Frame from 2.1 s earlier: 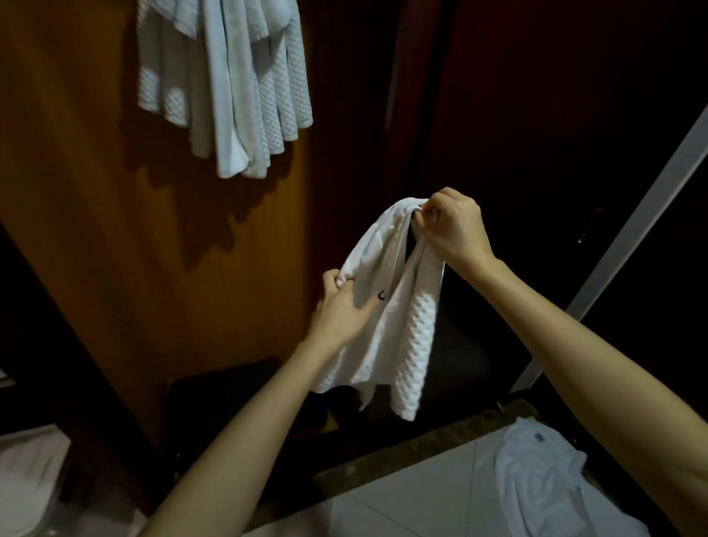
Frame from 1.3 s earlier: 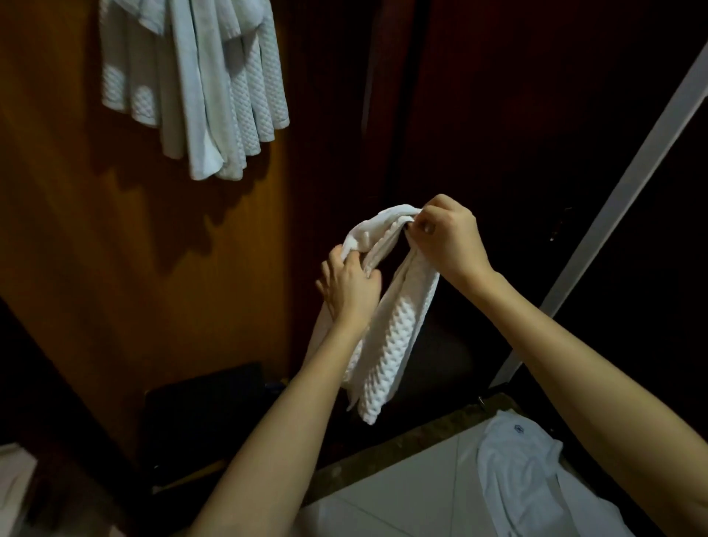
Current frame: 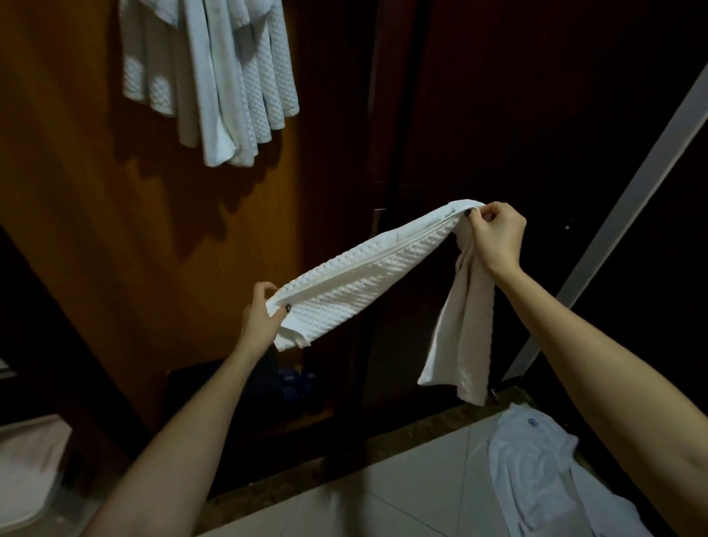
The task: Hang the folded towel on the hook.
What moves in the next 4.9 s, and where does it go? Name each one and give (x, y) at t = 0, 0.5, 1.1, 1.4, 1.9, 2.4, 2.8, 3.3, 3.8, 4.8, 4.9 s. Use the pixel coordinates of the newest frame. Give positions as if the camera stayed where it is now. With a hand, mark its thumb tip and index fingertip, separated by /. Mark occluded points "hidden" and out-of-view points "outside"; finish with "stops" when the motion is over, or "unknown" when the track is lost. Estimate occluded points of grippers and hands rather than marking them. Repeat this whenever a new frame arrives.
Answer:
white waffle-textured towel: (426, 238) (382, 313) (395, 287) (366, 308) (354, 301) (373, 304) (376, 308) (354, 329) (370, 322) (322, 308) (316, 309)
left hand: (287, 307)/(281, 291) (314, 241)/(315, 224) (323, 177)/(337, 163) (381, 194)/(386, 171) (324, 208)/(311, 190) (308, 175)/(316, 179) (355, 206)/(348, 190) (333, 217)/(328, 197) (332, 232)/(342, 213) (349, 180)/(319, 176) (340, 172)/(304, 165)
right hand: (476, 208)/(475, 215) (413, 248)/(409, 222) (412, 251)/(411, 227) (367, 216)/(374, 200) (375, 194)/(378, 178) (389, 183)/(390, 168) (403, 197)/(399, 191) (392, 194)/(393, 202) (388, 189)/(384, 195) (383, 185)/(381, 192) (378, 178)/(379, 183)

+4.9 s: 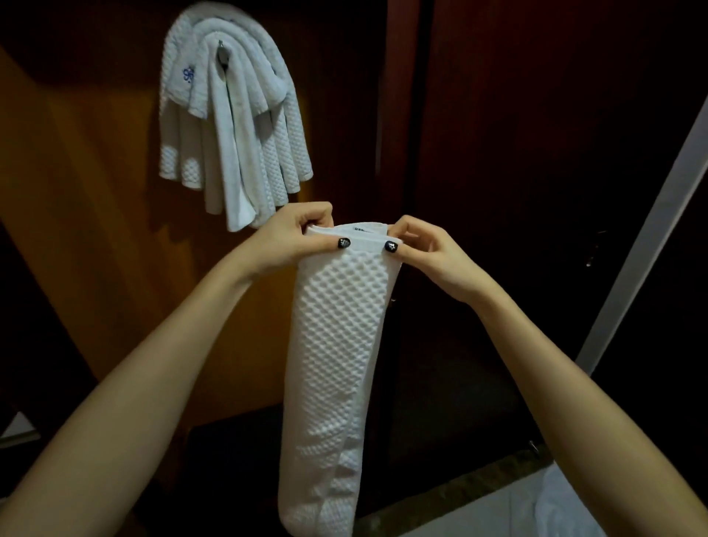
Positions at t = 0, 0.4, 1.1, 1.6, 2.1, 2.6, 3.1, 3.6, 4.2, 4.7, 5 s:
white waffle-textured towel: (332, 376) (347, 373) (386, 334) (392, 289) (386, 308) (374, 261) (372, 257) (371, 240) (369, 245) (359, 236) (360, 225)
left hand: (350, 242)/(317, 239) (337, 235)/(306, 234) (366, 220)/(364, 194) (380, 123)/(374, 99) (373, 321)/(352, 302) (356, 322)/(366, 300) (375, 326)/(376, 295) (361, 314)/(369, 286) (362, 324)/(364, 309) (396, 299)/(365, 293) (379, 280)/(335, 273)
right hand: (386, 244)/(387, 250) (375, 228)/(379, 234) (396, 163)/(395, 160) (401, 222)/(400, 180) (388, 233)/(374, 202) (392, 200)/(401, 157) (395, 193)/(412, 150) (393, 181)/(405, 133) (391, 187)/(403, 142) (382, 186)/(397, 140) (401, 171)/(417, 127)

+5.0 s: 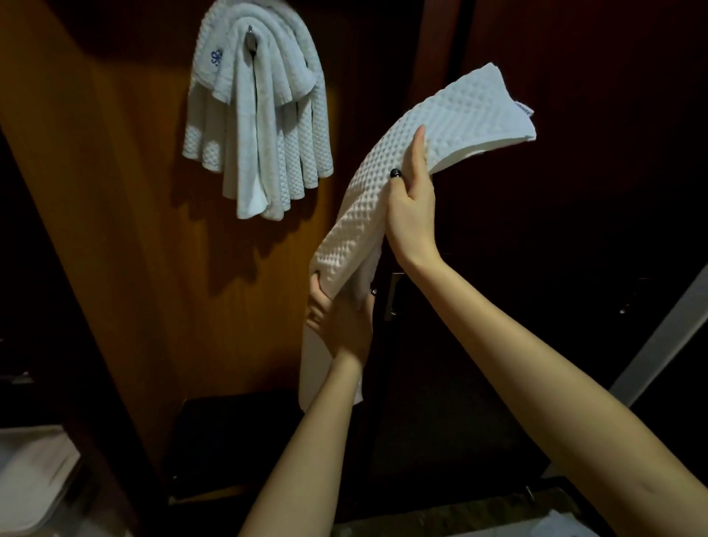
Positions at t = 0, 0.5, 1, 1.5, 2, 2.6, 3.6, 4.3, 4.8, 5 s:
white waffle-textured towel: (354, 233) (344, 234) (300, 263) (261, 213) (210, 6) outside outside outside outside outside
left hand: (370, 292)/(326, 277) (309, 295)/(313, 280) (263, 306)/(270, 290) (199, 263)/(216, 245) (96, 54)/(101, 29) outside (198, 40)/(211, 14) outside (223, 16)/(239, 1) (212, 57)/outside
right hand: (398, 182)/(425, 136) (395, 175)/(424, 132) (382, 212)/(388, 179) (363, 168)/(352, 139) (340, 34)/outside (349, 2)/outside (298, 104)/(315, 124) outside (301, 35)/(292, 14) (289, 52)/(293, 46)

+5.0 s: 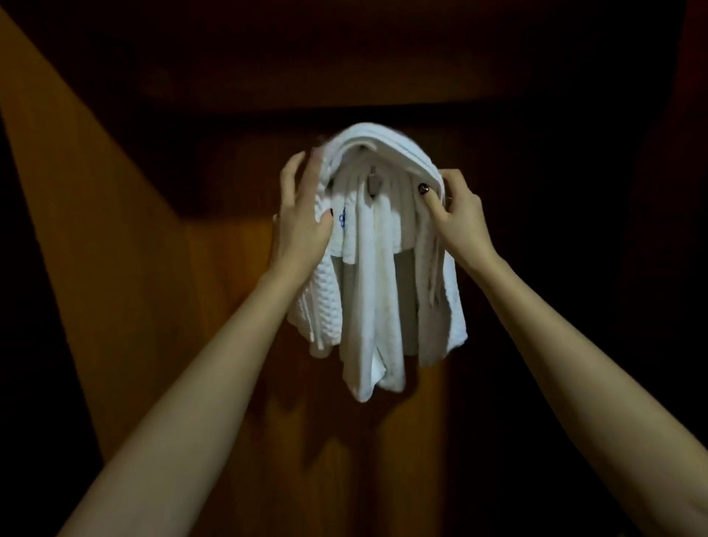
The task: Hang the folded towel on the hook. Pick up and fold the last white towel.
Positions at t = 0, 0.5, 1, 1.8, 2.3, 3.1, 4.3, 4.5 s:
left hand: (326, 211)/(322, 149) (280, 242)/(281, 201) (268, 295)/(274, 270) (303, 305)/(298, 293) (348, 331)/(294, 298) (336, 342)/(320, 327) unknown
right hand: (425, 189)/(426, 180) (452, 241)/(458, 236) (428, 279)/(451, 226) (444, 313)/(448, 319) (422, 332)/(438, 283) (428, 349)/(424, 294) unknown

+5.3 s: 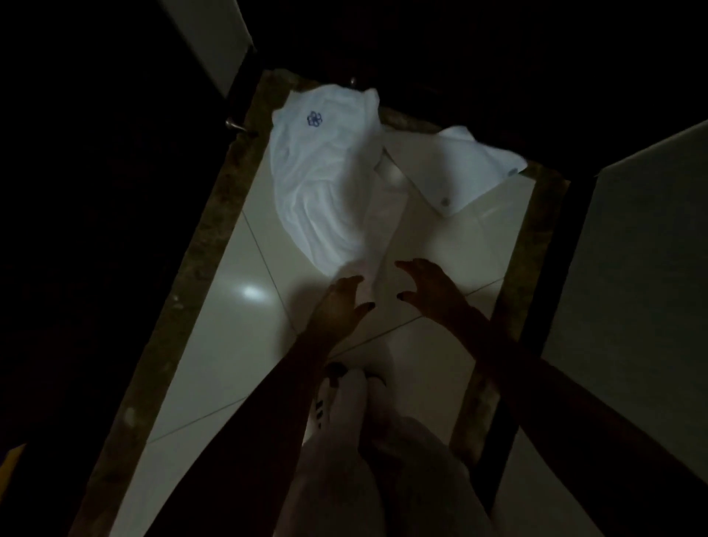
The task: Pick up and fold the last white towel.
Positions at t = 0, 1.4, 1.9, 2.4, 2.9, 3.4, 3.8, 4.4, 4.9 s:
smooth white hand towel with blue logo: (332, 183) (171, 383) hidden hidden hidden hidden hidden hidden hidden

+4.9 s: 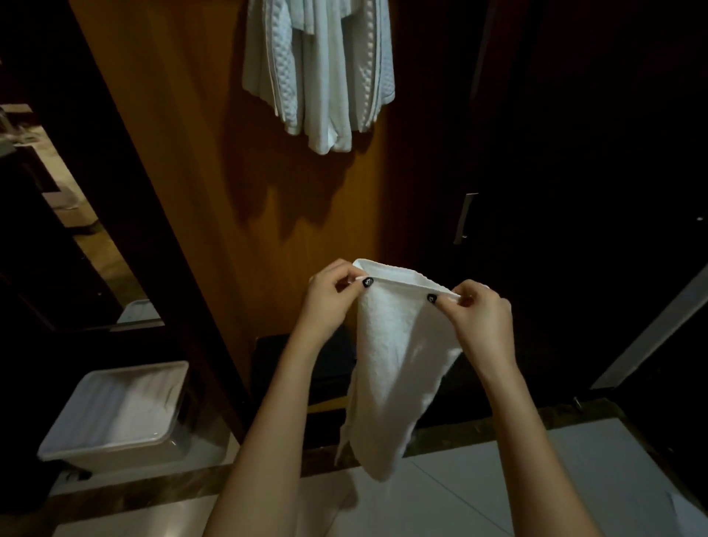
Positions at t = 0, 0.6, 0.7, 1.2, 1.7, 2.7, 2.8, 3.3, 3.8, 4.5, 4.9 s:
smooth white hand towel with blue logo: (396, 360) (357, 333) (353, 335) (360, 324) (368, 345) (358, 342) (355, 343) (337, 315) (364, 273) (380, 261) (344, 251)
left hand: (364, 281)/(368, 285) (313, 212)/(314, 215) (301, 212)/(304, 213) (282, 189)/(281, 184) (301, 209)/(302, 210) (324, 162)/(332, 160) (321, 160)/(333, 156) (313, 164)/(299, 119) (305, 116)/(340, 80) (361, 17)/outside (301, 31)/(277, 20)
right hand: (436, 293)/(445, 301) (428, 277)/(421, 265) (423, 274)/(426, 274) (421, 196)/(453, 218) (415, 212)/(416, 208) (331, 172)/(350, 178) (329, 170)/(348, 179) (362, 159)/(403, 164) (368, 88)/(405, 92) (400, 176)/(400, 125) (356, 145)/(344, 99)

